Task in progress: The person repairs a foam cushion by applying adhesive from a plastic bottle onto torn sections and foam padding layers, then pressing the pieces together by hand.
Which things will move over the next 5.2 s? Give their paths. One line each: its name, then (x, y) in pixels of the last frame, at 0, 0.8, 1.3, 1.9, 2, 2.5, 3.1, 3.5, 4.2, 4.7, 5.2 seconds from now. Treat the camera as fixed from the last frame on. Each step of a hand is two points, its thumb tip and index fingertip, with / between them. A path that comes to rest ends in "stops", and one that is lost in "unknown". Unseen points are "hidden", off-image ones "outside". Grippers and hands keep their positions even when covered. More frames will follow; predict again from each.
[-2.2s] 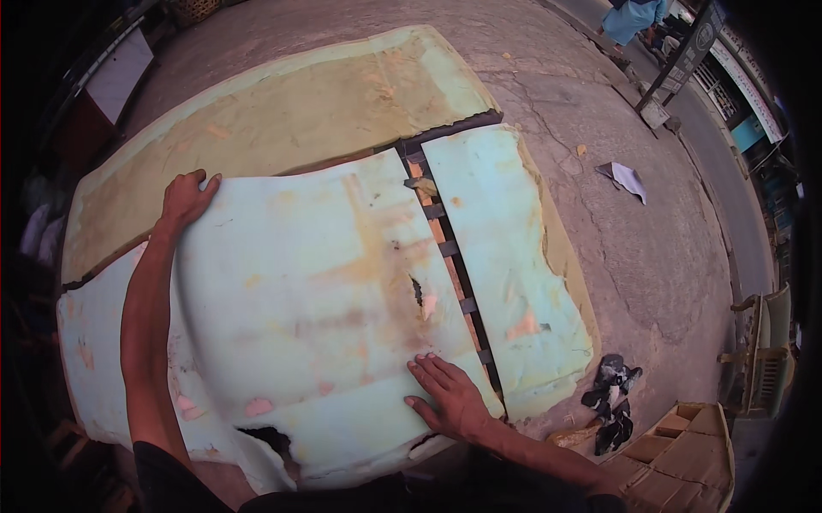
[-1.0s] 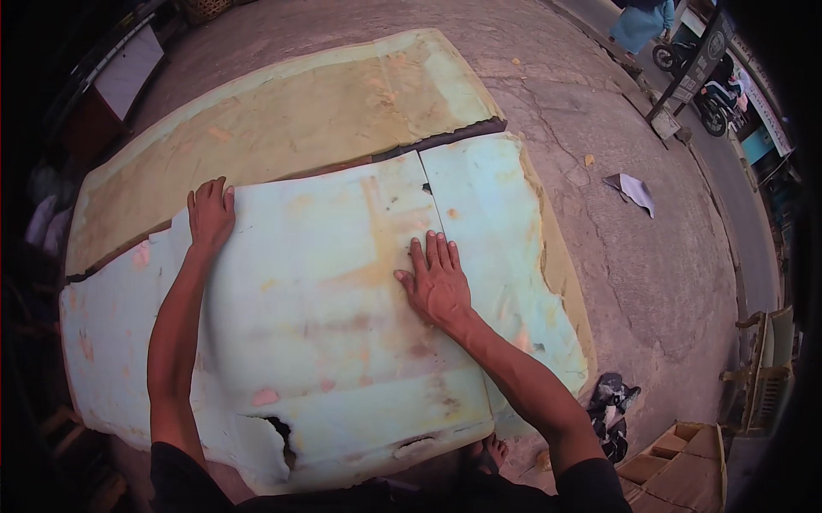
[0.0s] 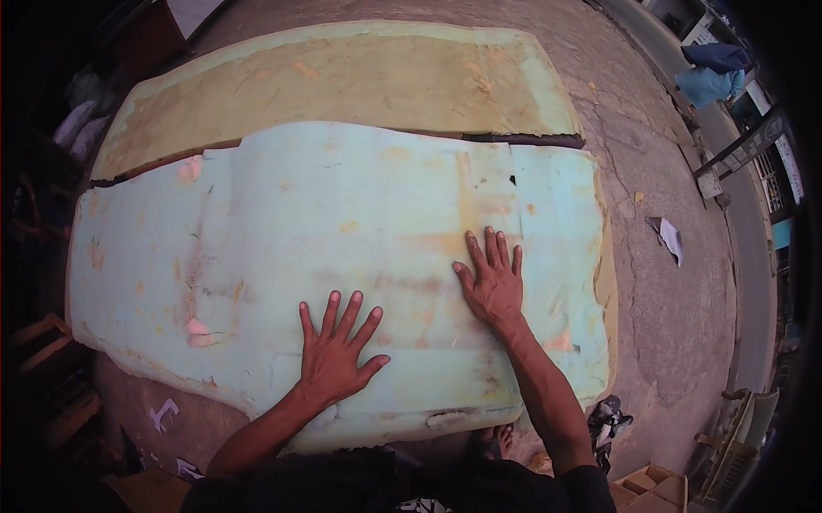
stained pale green foam sheet with tears: (366, 272) (355, 286) (363, 271) (363, 271) (363, 271) (363, 271) (363, 271) (363, 271) (363, 271) (366, 268) (370, 276)
plastic bottle of amber adhesive: (542, 463) hidden hidden (602, 452) (643, 426) (612, 433) (617, 466) (647, 497) (686, 389) (682, 298) (618, 144)
black and white crumpled rag: (606, 427) (606, 427) (606, 427) (606, 427) (669, 413) (636, 361) (638, 394) (619, 432) (579, 429) stops
left hand: (378, 353)/(370, 307) (301, 313)/(280, 283) (254, 236)/(234, 223) (383, 303)/(375, 268) (459, 434)/(484, 400) (448, 415)/(482, 398) (509, 427)/(551, 389) (595, 428)/(609, 418) (605, 401)/(642, 362) (488, 173)/(494, 151) (455, 208)/(465, 199)
right hand: (458, 265)/(473, 233) (587, 410)/(596, 406) (581, 399)/(590, 396) (617, 438)/(622, 435) (648, 426)/(653, 416) (617, 423)/(613, 420) (617, 470)/(626, 441) (643, 509)/(657, 483) (646, 371)/(660, 340) (627, 295)/(631, 283) (579, 153)/(583, 158)

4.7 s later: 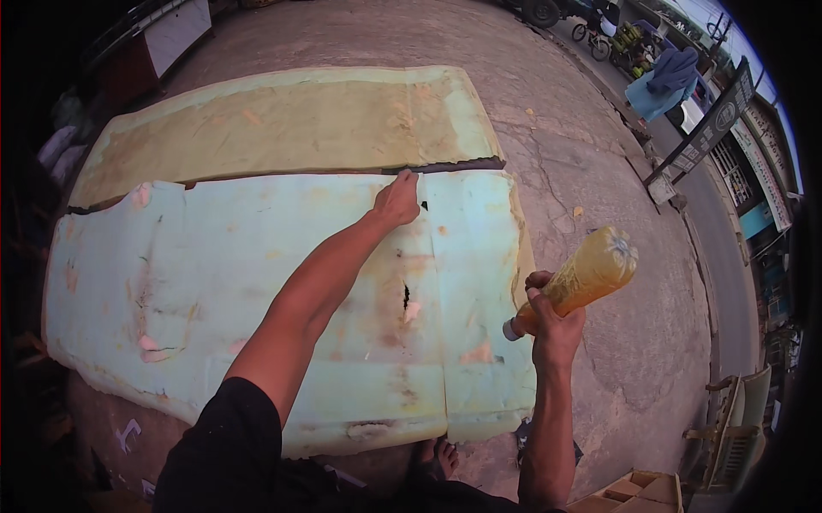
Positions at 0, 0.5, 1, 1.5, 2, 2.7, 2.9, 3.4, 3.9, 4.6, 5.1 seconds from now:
plastic bottle of amber adhesive: (578, 282) (513, 163) (371, 141) (383, 170) (423, 163) (497, 185) (563, 260) (582, 311) (587, 315) (408, 233) (550, 252)
left hand: (405, 203)/(411, 182) (372, 236)/(381, 227) (371, 250)/(372, 244) (367, 251)/(367, 246) (362, 244)/(362, 241) (378, 230)/(377, 201) (413, 221)/(412, 189) (421, 216)/(418, 190) (404, 298)/(429, 295) (392, 304)/(402, 297) (424, 268)/(429, 239)
right hand: (534, 295)/(539, 284) (476, 169)/(485, 174) (359, 151)/(369, 153) (372, 176)/(383, 169) (411, 174)/(415, 180) (463, 199)/(468, 204) (532, 260)/(534, 265) (549, 315)/(551, 315) (564, 310)/(558, 313) (404, 246)/(412, 237) (513, 249)/(515, 249)

